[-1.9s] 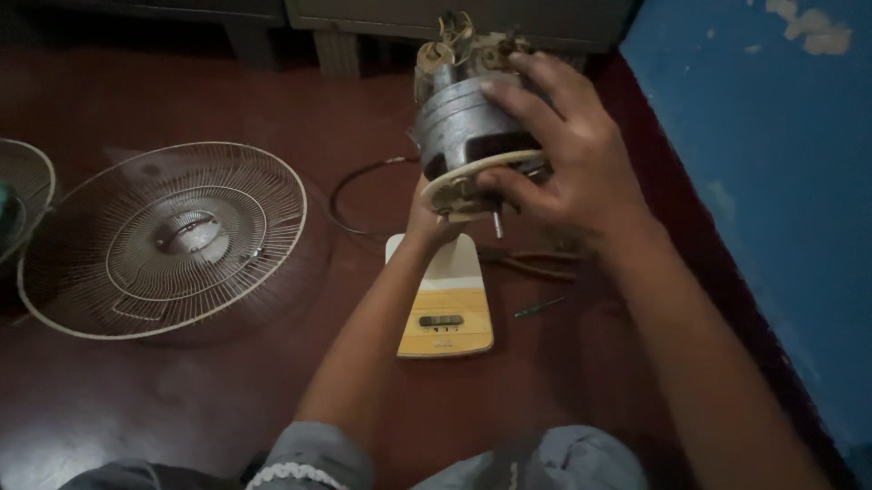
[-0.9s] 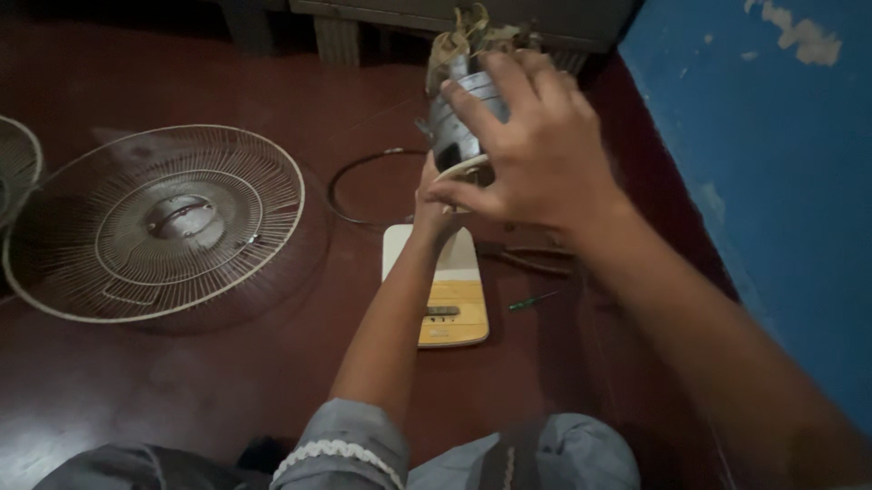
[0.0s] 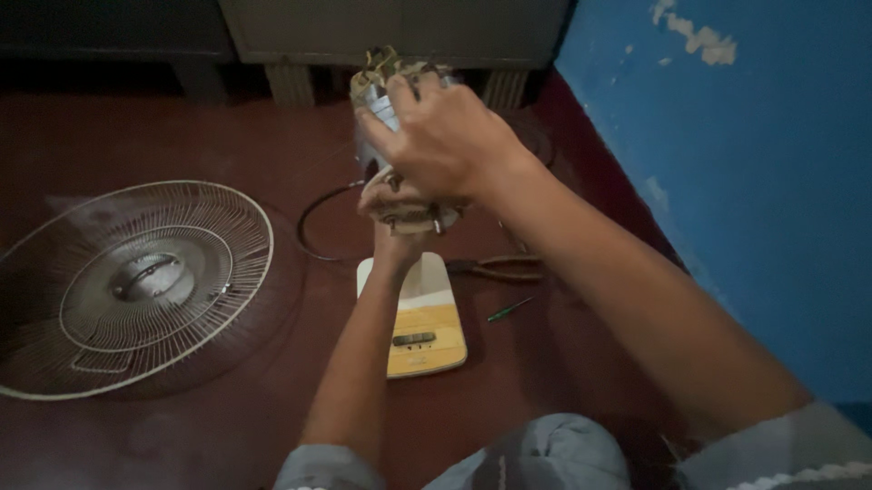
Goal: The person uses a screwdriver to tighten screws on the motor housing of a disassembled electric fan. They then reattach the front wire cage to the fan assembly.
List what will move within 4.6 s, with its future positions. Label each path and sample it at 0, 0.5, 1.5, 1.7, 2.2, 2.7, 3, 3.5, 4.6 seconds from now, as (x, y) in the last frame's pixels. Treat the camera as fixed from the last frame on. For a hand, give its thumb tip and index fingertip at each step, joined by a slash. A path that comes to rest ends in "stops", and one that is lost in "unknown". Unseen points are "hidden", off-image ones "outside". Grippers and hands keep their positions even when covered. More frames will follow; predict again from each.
fan motor head: (406, 152) (409, 127) (422, 114) (411, 101) (429, 90) stops
small metal screws: (222, 291) (222, 291) (222, 291) (222, 291) (222, 291) (222, 291) (208, 300) (215, 279) (214, 267)
left hand: (435, 204)/(427, 187) (425, 217)/(409, 175) (405, 249)/(391, 199) (351, 287)/(340, 253) (212, 341)/(177, 319) (251, 349)/(228, 331) (255, 348)/(232, 329) (272, 349)/(233, 326) (273, 347)/(236, 323)
right hand: (366, 216)/(367, 109) (346, 132)/(365, 65) (378, 118)/(368, 35) (397, 98)/(400, 13) (225, 251)/(224, 233) (208, 306)/(210, 285) (220, 303)/(218, 299) (226, 288)/(225, 284) (236, 253)/(217, 263)

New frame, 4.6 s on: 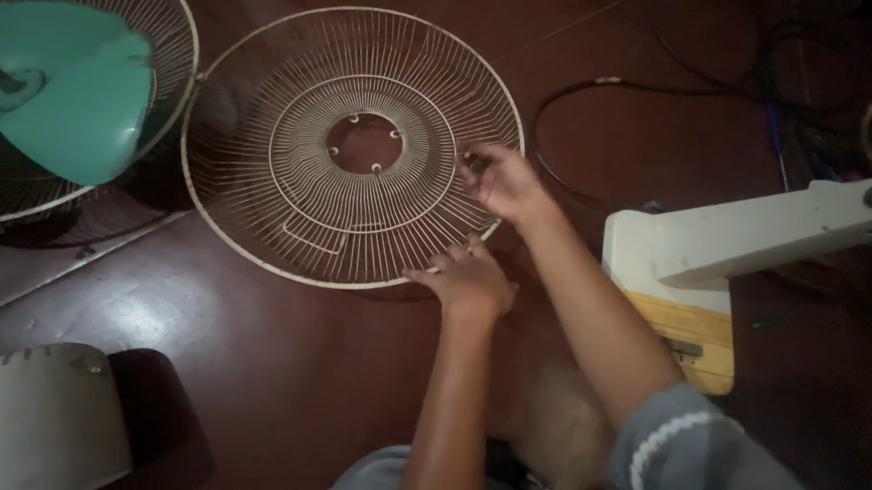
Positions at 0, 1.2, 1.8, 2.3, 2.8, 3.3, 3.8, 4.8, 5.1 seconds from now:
wire fan cage with center hole: (354, 147) (366, 162) (382, 175) (289, 77) outside hidden hidden outside outside
small metal screws: (474, 165) hidden hidden (828, 324) stops
left hand: (514, 289)/(466, 236) (510, 296)/(494, 255) (435, 262)/(430, 248) outside unknown
right hand: (476, 142)/(450, 146) (817, 299)/(816, 294) (792, 317)/(803, 302) (734, 334)/(732, 313) (702, 388)/(693, 290) unknown

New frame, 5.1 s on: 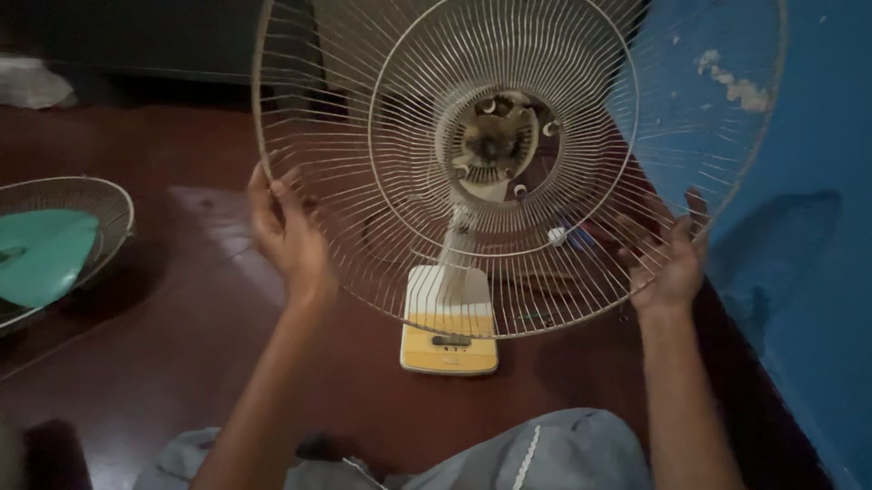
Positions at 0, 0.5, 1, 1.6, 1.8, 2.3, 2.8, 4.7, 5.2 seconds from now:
wire fan cage with center hole: (507, 142) (499, 138) (488, 138) (495, 140) (496, 140) (494, 136) (494, 134) (484, 129) (478, 133)
left hand: (280, 180)/(272, 156) (294, 191)/(284, 169) (302, 205)/(294, 183) (321, 218)/(312, 199) (324, 218)/(313, 202) (312, 203)/(304, 182) (317, 210)/(310, 192) (486, 165)/(499, 148) (493, 164)/(498, 147)
right hand: (693, 218)/(698, 200) (686, 201)/(683, 183) (679, 176)/(682, 157) (692, 163)/(694, 147) (688, 156)/(689, 140) (681, 165)/(685, 147) (669, 152)/(667, 145) unknown

